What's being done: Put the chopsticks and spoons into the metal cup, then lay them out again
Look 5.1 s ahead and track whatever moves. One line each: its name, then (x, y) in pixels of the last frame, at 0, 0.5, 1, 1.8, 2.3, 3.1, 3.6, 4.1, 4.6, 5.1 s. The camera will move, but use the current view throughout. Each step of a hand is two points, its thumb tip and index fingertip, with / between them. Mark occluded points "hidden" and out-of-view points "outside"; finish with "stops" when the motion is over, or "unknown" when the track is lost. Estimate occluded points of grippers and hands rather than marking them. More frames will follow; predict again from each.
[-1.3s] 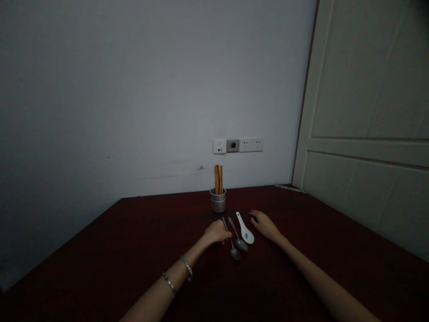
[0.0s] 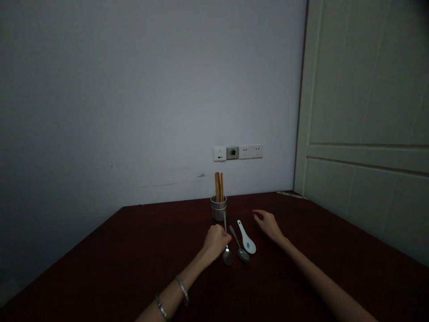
long thin metal spoon: (227, 240) (223, 218) (221, 219) (221, 210) (214, 185) (213, 183) (214, 189) (213, 192) (212, 188) (209, 171)
left hand: (226, 236)/(226, 242) (224, 215)/(223, 223) (222, 216)/(222, 223) (222, 201)/(222, 202) (215, 178)/(214, 180) (212, 175)/(212, 176) (214, 185)/(213, 186) (214, 189)/(214, 191) (212, 182)/(211, 183) (207, 164)/(207, 165)
right hand: (254, 215)/(251, 211) (224, 191)/(224, 191) (220, 193)/(220, 193) (221, 191)/(221, 192) (241, 184)/(240, 183) (260, 203)/(260, 205) (259, 203)/(259, 205) (259, 203)/(259, 205) (259, 202)/(260, 204) (224, 190)/(223, 192)

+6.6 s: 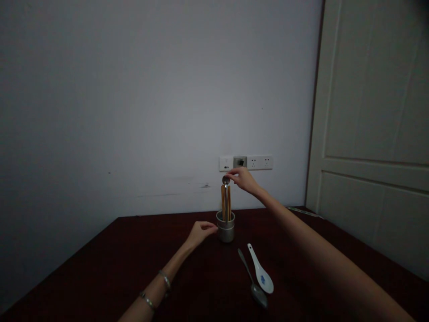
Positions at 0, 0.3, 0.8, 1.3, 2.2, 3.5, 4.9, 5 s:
long thin metal spoon: (226, 196) (223, 194) (219, 207) stops
wide metal spoon: (253, 283) (253, 283) (253, 283) (253, 283) (253, 283) (254, 284) (249, 262) (241, 246)
left hand: (218, 229)/(217, 229) (207, 230)/(206, 238) (209, 232)/(206, 241) (209, 233)/(207, 242) (208, 233)/(206, 242) (244, 274)/(250, 272) (243, 263)/(245, 263) (240, 251)/(240, 251)
right hand: (225, 175)/(224, 178) (222, 175)/(222, 176) (218, 192)/(217, 195) (218, 197)/(217, 199) (222, 190)/(220, 189) (269, 255)/(266, 247) unknown

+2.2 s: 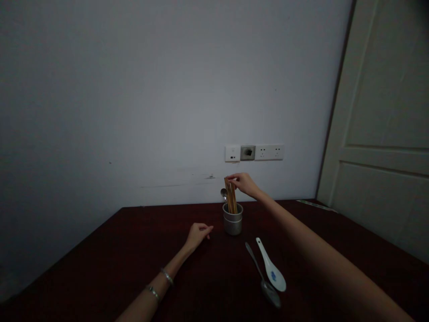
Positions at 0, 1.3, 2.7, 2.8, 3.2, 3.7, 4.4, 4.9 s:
wide metal spoon: (263, 279) (264, 280) (260, 259) (252, 242) (233, 230) (230, 232) (236, 242) (235, 190)
left hand: (214, 226)/(212, 234) (254, 270)/(260, 268) (254, 260)/(256, 259) (250, 247)/(251, 247) (237, 226)/(233, 225) (234, 229)/(231, 228) (240, 238)/(237, 238) (209, 220)/(211, 226)
right hand: (229, 181)/(226, 180) (279, 249)/(275, 240) unknown

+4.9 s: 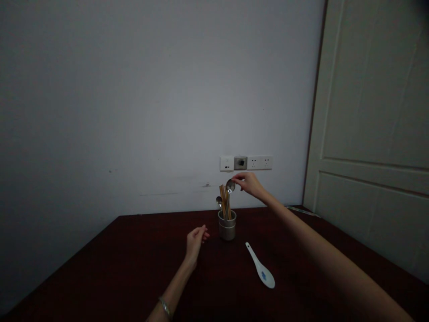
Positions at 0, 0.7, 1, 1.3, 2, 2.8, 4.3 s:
wide metal spoon: (229, 198) (225, 211) stops
white ceramic spoon: (261, 269) (261, 269) (261, 269) (261, 269) (261, 269) (260, 267) (240, 244)
left hand: (206, 226)/(208, 231) (201, 230)/(203, 236) (201, 230)/(203, 237) (202, 230)/(204, 237) (206, 232)/(206, 239) (251, 243)/(248, 245) (229, 220)/(232, 222)
right hand: (233, 181)/(231, 183) (225, 192)/(223, 195) (224, 200)/(222, 203) (224, 201)/(222, 203) (239, 203)/(237, 203) (281, 268)/(272, 262) (246, 259)/(245, 264)

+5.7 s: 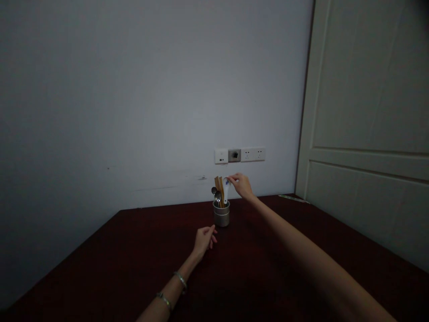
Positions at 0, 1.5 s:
white ceramic spoon: (227, 189) (221, 206)
right hand: (228, 177)/(227, 179) (223, 200)/(222, 199)

